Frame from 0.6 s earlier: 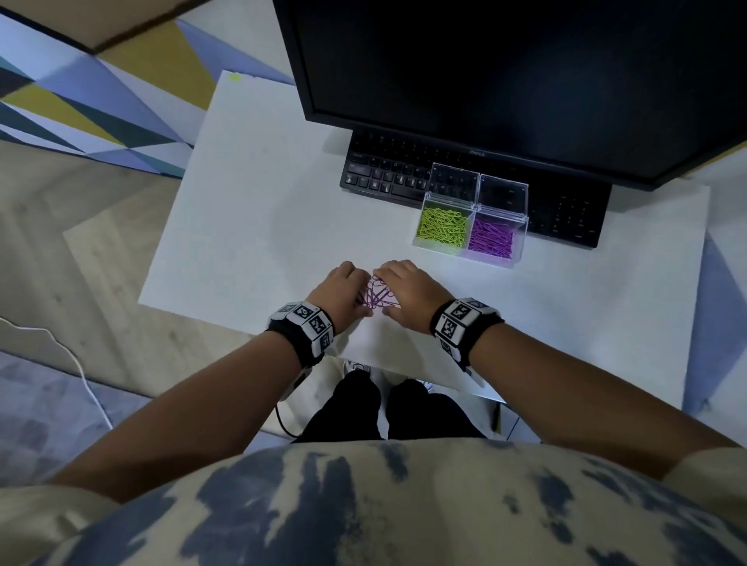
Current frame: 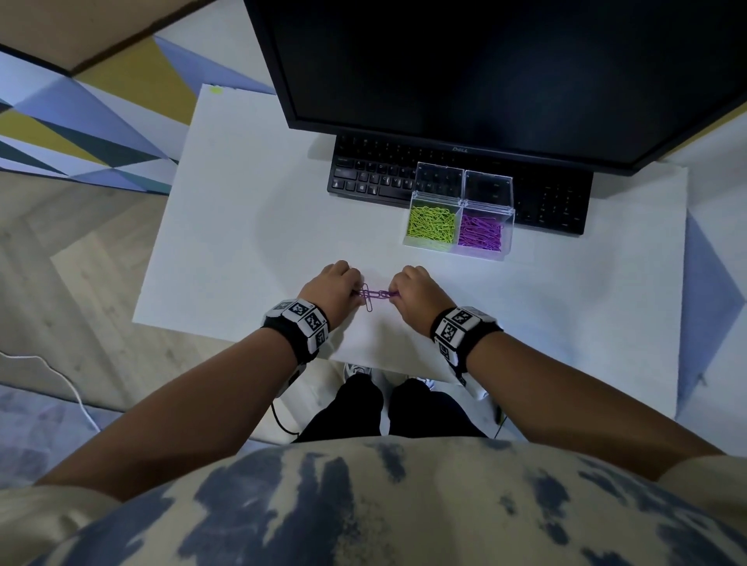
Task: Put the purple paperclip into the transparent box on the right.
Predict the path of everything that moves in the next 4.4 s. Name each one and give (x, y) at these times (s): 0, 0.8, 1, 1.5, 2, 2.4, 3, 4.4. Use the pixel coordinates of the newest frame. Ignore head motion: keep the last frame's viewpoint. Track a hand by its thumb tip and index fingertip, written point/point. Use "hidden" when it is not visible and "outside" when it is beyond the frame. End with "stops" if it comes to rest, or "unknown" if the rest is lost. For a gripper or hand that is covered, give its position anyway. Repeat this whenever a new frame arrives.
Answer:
purple paperclip: hidden (412, 306) (412, 306) (395, 306) (403, 287) (449, 356) (447, 349) hidden
purple paperclip: (368, 299) (368, 299) (368, 299) (368, 299) (346, 308) hidden hidden hidden
left hand: (364, 299)/(358, 286) (360, 285)/(357, 276) (355, 286)/(358, 271) (338, 262)/(352, 265) (340, 301)/(346, 295) (349, 298)/(345, 297) (363, 267)/(365, 276) (367, 298)/(359, 296)
right hand: (392, 296)/(394, 291) (488, 216)/(493, 208) (440, 244)/(439, 233) (402, 310)/(402, 308) (418, 295)/(407, 292) (437, 290)/(443, 300) (444, 352)/(448, 351) (394, 292)/(397, 291)

